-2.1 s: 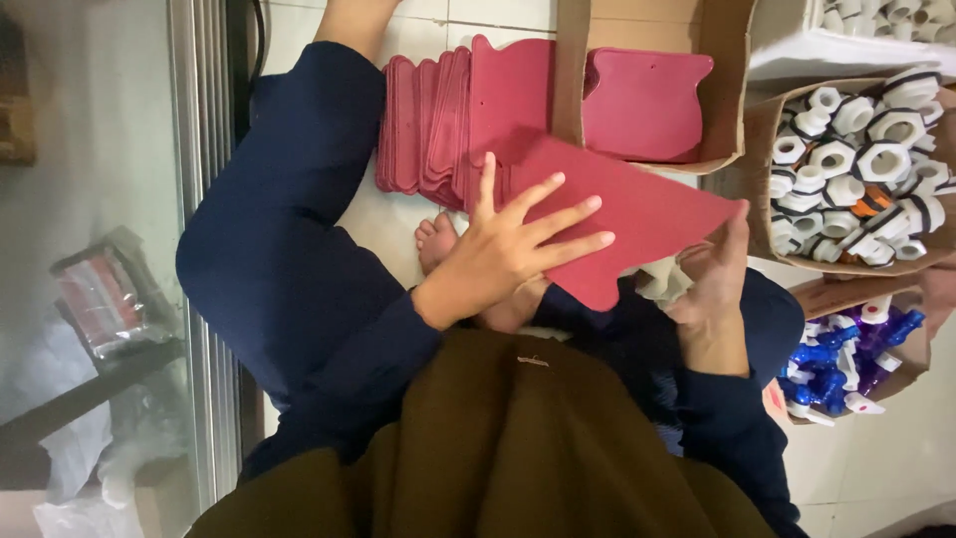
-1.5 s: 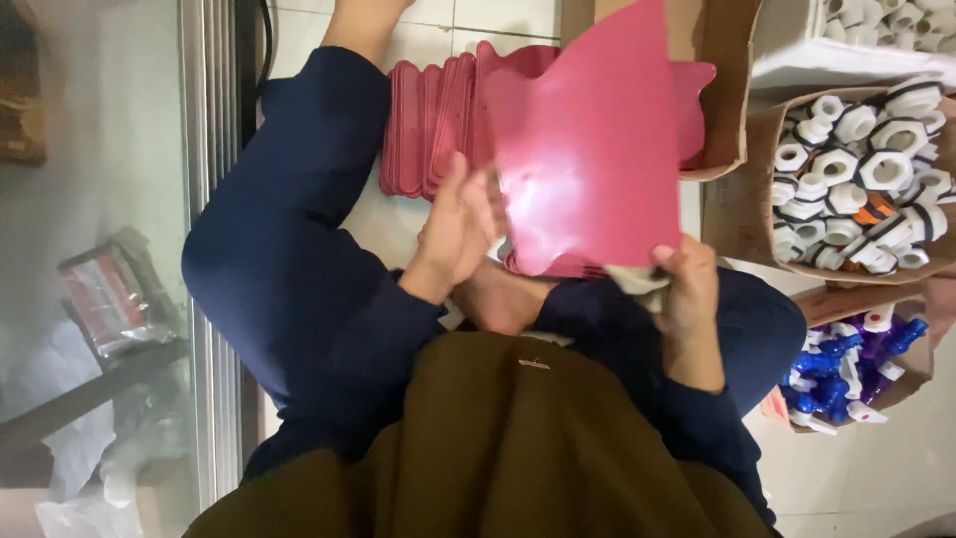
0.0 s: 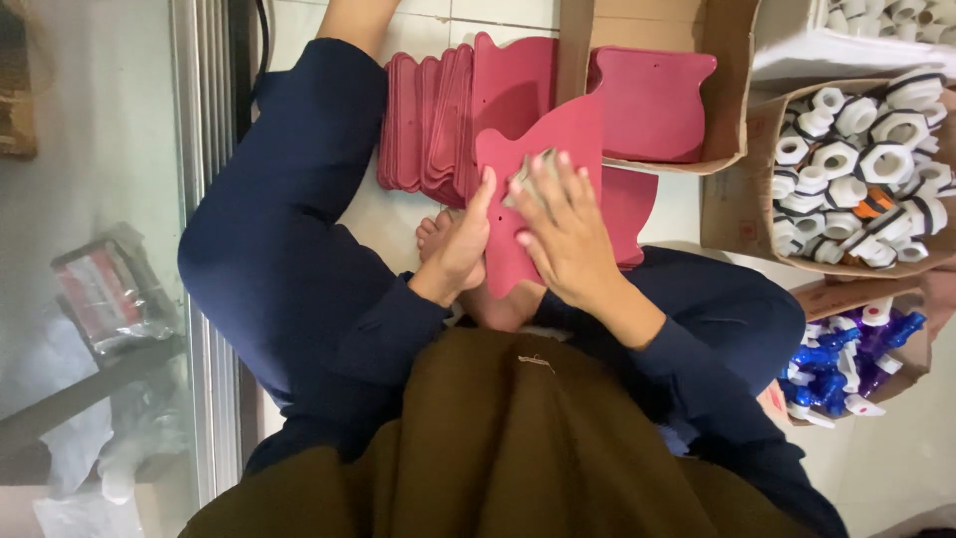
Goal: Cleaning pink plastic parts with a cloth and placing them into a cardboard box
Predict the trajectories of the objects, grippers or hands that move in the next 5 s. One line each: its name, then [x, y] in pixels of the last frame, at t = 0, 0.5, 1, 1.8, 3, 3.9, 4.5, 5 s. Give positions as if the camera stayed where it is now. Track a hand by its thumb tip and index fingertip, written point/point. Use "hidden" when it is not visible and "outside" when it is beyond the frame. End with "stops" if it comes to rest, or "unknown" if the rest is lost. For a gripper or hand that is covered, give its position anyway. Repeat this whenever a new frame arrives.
beige cleaning cloth: [530, 172] [546, 154] [714, 117] [536, 159] [598, 250] hidden hidden hidden
pink plastic scraper plate: [544, 187] [547, 210] [555, 209] [560, 198] [478, 136] [541, 133] [678, 125] [665, 89]
left hand: [493, 165]/[454, 201] [493, 187]/[453, 208] [502, 187]/[443, 210] [470, 198]/[460, 207] [443, 199]/[447, 193] [531, 215]/[511, 150] [534, 199]/[545, 179] [531, 198]/[539, 178]
right hand: [516, 233]/[510, 183] [536, 195]/[535, 145] [706, 137]/[717, 101] [531, 198]/[525, 163] [592, 237]/[604, 235] [604, 206]/[612, 190] [764, 90]/[759, 100] [729, 65]/[733, 73]

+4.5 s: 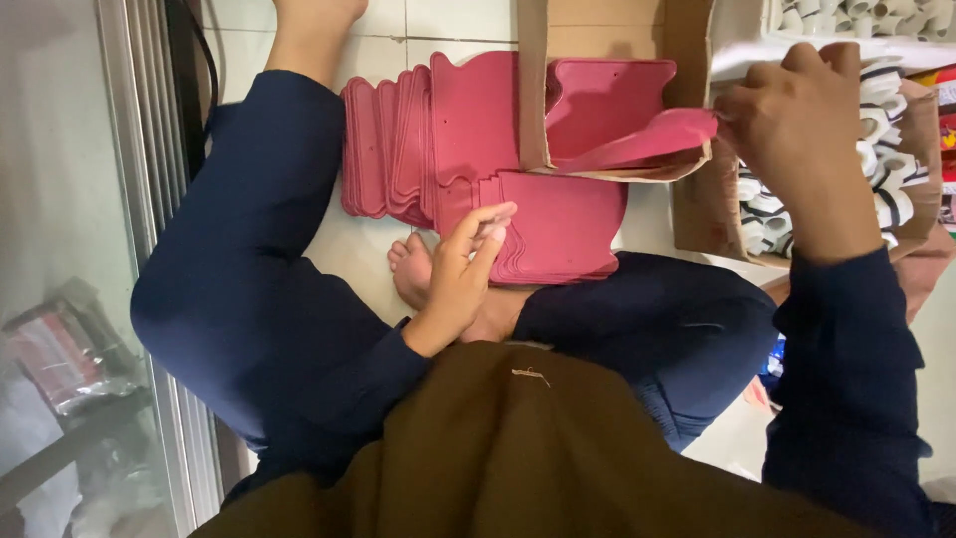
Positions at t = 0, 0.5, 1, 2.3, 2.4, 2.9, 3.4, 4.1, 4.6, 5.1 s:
beige cleaning cloth: hidden hidden [612, 122] [577, 256] [592, 244] [550, 181] [633, 151] [548, 174] [490, 183] [594, 138]
pink plastic scraper plate: [642, 142] [629, 100] [604, 108] [557, 172] stops
pink plastic scraper plate: [562, 227] [562, 227] [562, 227] [506, 250] [530, 246] [518, 264] [537, 264] [523, 239] [541, 242] [514, 248]
left hand: [501, 230]/[511, 207] [498, 227]/[506, 205] [498, 226]/[505, 206] [520, 259]/[527, 210] [518, 242]/[530, 222] [488, 214]/[530, 213] [494, 234]/[500, 218] [463, 233]/[422, 240] [475, 212]/[502, 203] [476, 216]/[506, 207]
right hand: [727, 100]/[722, 109] [691, 73]/[696, 81] [593, 126]/[611, 65] [546, 241]/[577, 215] [582, 219]/[615, 186] [540, 215]/[546, 187] [635, 177]/[644, 145] [543, 211]/[550, 190] [499, 215]/[484, 183] [581, 179]/[583, 146]

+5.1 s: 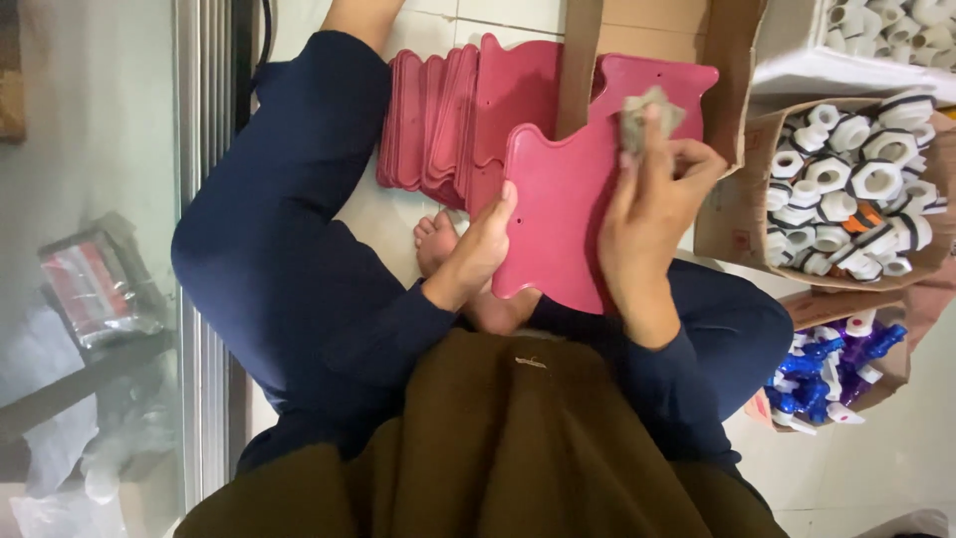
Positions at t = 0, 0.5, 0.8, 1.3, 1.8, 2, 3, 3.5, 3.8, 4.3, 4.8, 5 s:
beige cleaning cloth: [648, 120] [520, 203] [494, 240] [654, 240] hidden hidden [550, 184] [615, 144] [573, 128] [594, 168] [533, 208] [531, 218]
pink plastic scraper plate: [568, 212] [555, 164] [542, 149] [517, 131] [627, 220] [619, 185] [574, 199] [568, 224] [578, 219] [554, 170] [532, 136] [532, 137]
left hand: [523, 185]/[547, 185] [472, 161]/[518, 155] [469, 149]/[507, 168] [450, 154]/[484, 142] [551, 233]/[575, 198] [504, 189]/[501, 151] [509, 191]/[529, 190] [508, 197]/[527, 197] [506, 199]/[529, 208] [485, 154]/[502, 157] [445, 138]/[477, 132] [442, 144]/[472, 139]
right hand: [628, 161]/[637, 127] [530, 223]/[534, 212] [498, 243]/[499, 260] [667, 216]/[655, 213] [685, 243]/[669, 232] [665, 223]/[661, 197] [555, 201]/[551, 170] [623, 175]/[629, 174] [572, 162]/[561, 129] [591, 199]/[585, 171] [520, 234]/[526, 232] [555, 240]/[543, 210]

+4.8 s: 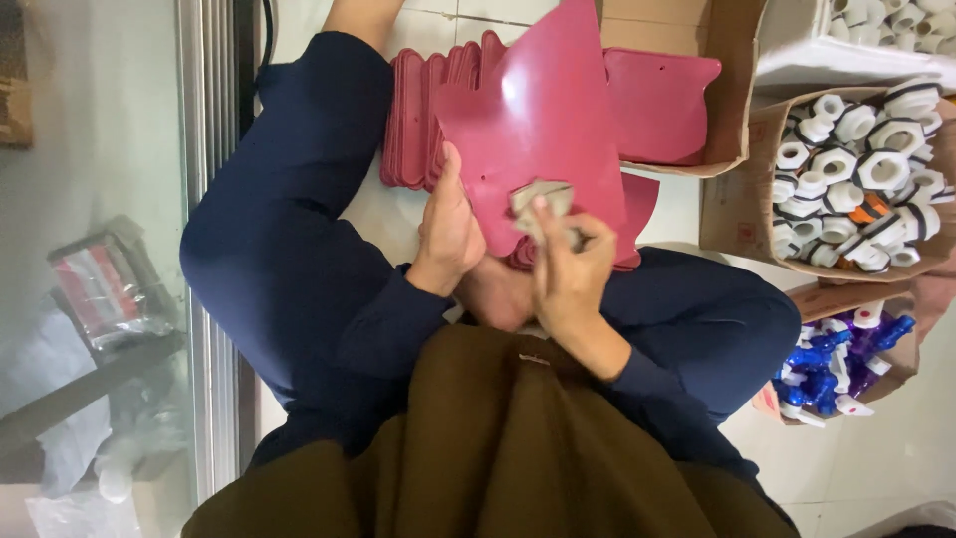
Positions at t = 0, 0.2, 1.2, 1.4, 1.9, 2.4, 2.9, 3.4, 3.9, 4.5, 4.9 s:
beige cleaning cloth: [539, 206] [537, 216] [564, 254] [537, 261] [576, 265] [604, 215] [627, 172] [647, 137] [619, 190] [575, 274] [615, 194]
pink plastic scraper plate: [538, 134] [539, 135] [553, 136] [575, 146] [604, 104] [680, 128] [645, 96] [648, 79] [656, 102] stops
pink plastic scraper plate: [638, 209] [638, 209] [638, 209] [638, 209] [638, 209] [638, 209] [638, 209] [638, 209] [595, 204] [524, 225] [557, 231]
left hand: [450, 138]/[481, 132] [447, 144]/[477, 139] [492, 170]/[484, 160] [509, 215]/[521, 168] [544, 251]/[579, 182] [465, 159]/[485, 132] [494, 168]/[508, 146] [493, 166]/[503, 144] [483, 161]/[488, 138] [587, 316]/[560, 172] [527, 202]/[538, 197]
right hand: [526, 232]/[532, 231] [560, 238]/[548, 208] [602, 209]/[615, 207] [513, 235]/[549, 235] [555, 249]/[593, 243] [772, 108]/[767, 124] [689, 97]/[696, 95] [651, 105]/[655, 88] [537, 273]/[563, 232] [569, 213]/[570, 206] [637, 177]/[615, 163]

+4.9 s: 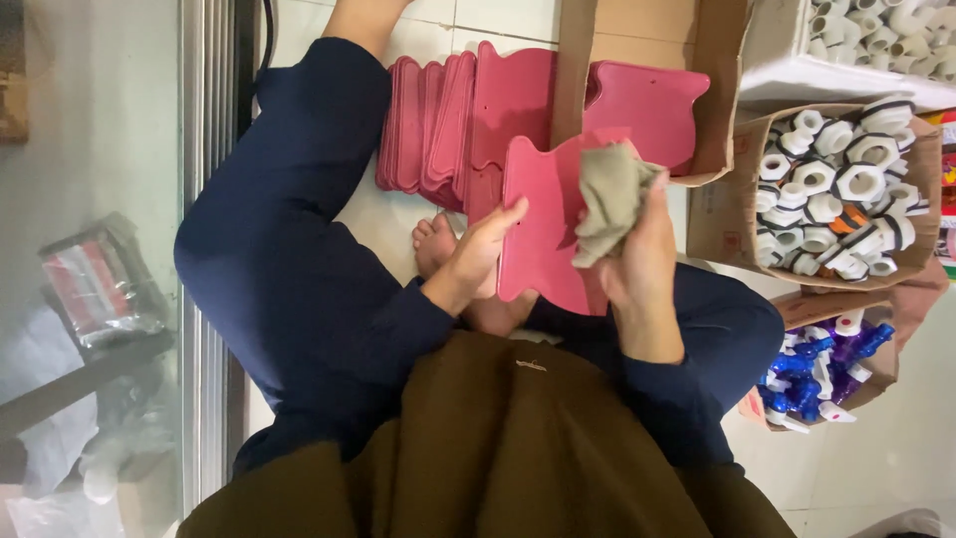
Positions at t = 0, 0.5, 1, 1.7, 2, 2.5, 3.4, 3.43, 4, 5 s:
beige cleaning cloth: [611, 197] [551, 186] [621, 142] [529, 192] [528, 167] [562, 163] [529, 191] [531, 189] [501, 213] [658, 215]
pink plastic scraper plate: [560, 224] [578, 202] [566, 224] [582, 193] [589, 210] [588, 186] [568, 156] [567, 157] [538, 143] [512, 119]
left hand: [524, 205]/[535, 201] [523, 184]/[563, 184] [528, 195]/[537, 185] [504, 182]/[533, 178] [512, 196]/[535, 185] [521, 179]/[548, 182] [495, 150]/[505, 166] [492, 154]/[506, 164] [452, 173]/[493, 176] [404, 145]/[448, 119]
right hand: [633, 180]/[611, 168] [528, 221]/[544, 174] [623, 169]/[625, 134] [540, 202]/[534, 190] [528, 202]/[515, 175] [573, 191]/[569, 163] [544, 212]/[535, 190] [553, 203]/[544, 181] [601, 175]/[598, 140] [663, 219]/[662, 213]

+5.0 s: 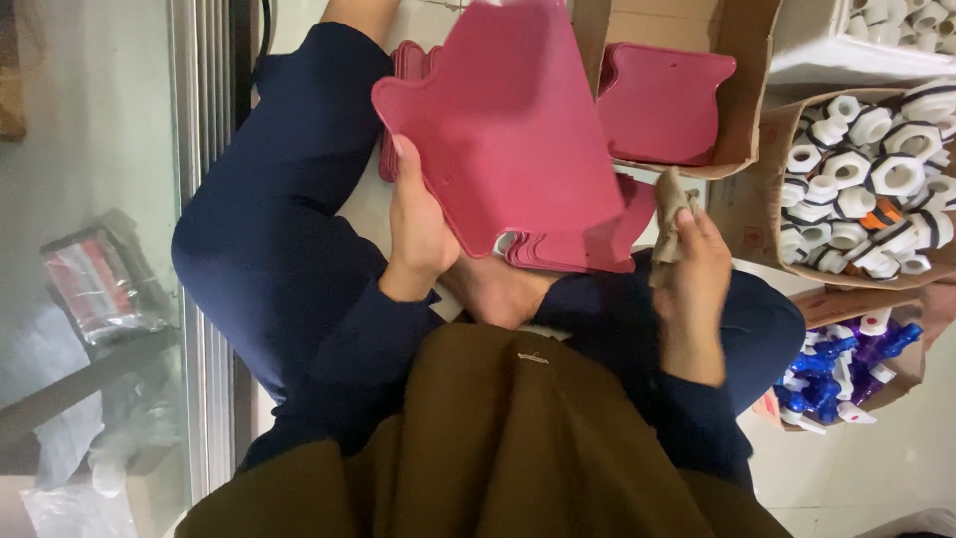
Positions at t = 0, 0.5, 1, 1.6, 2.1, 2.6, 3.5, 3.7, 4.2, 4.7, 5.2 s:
beige cleaning cloth: [672, 209] [680, 196] [690, 182] [604, 146] [739, 129] [544, 165] [513, 215] [556, 199] [562, 252] hidden hidden
pink plastic scraper plate: [505, 127] [631, 226] [554, 171] [562, 206] [581, 220] [568, 204] [551, 153] [538, 133] [548, 135] [722, 78] [662, 95]
left hand: [401, 141]/[448, 112] [575, 279]/[620, 251] [497, 171]/[494, 173] [505, 188]/[514, 208] [503, 185]/[468, 200] [506, 173]/[512, 183] [468, 163]/[479, 169] [453, 141]/[498, 132] [528, 213]/[530, 156] [566, 215]/[545, 152] [535, 197]/[521, 143]
right hand: [678, 214]/[677, 206] [704, 204]/[673, 212] [688, 184]/[690, 185] [587, 173]/[587, 151] [742, 133]/[742, 131] [554, 161]/[565, 149] [531, 215]/[545, 205] [577, 219]/[573, 196] [552, 242]/[571, 209] [768, 154]/[771, 143] [700, 78]/[692, 88]

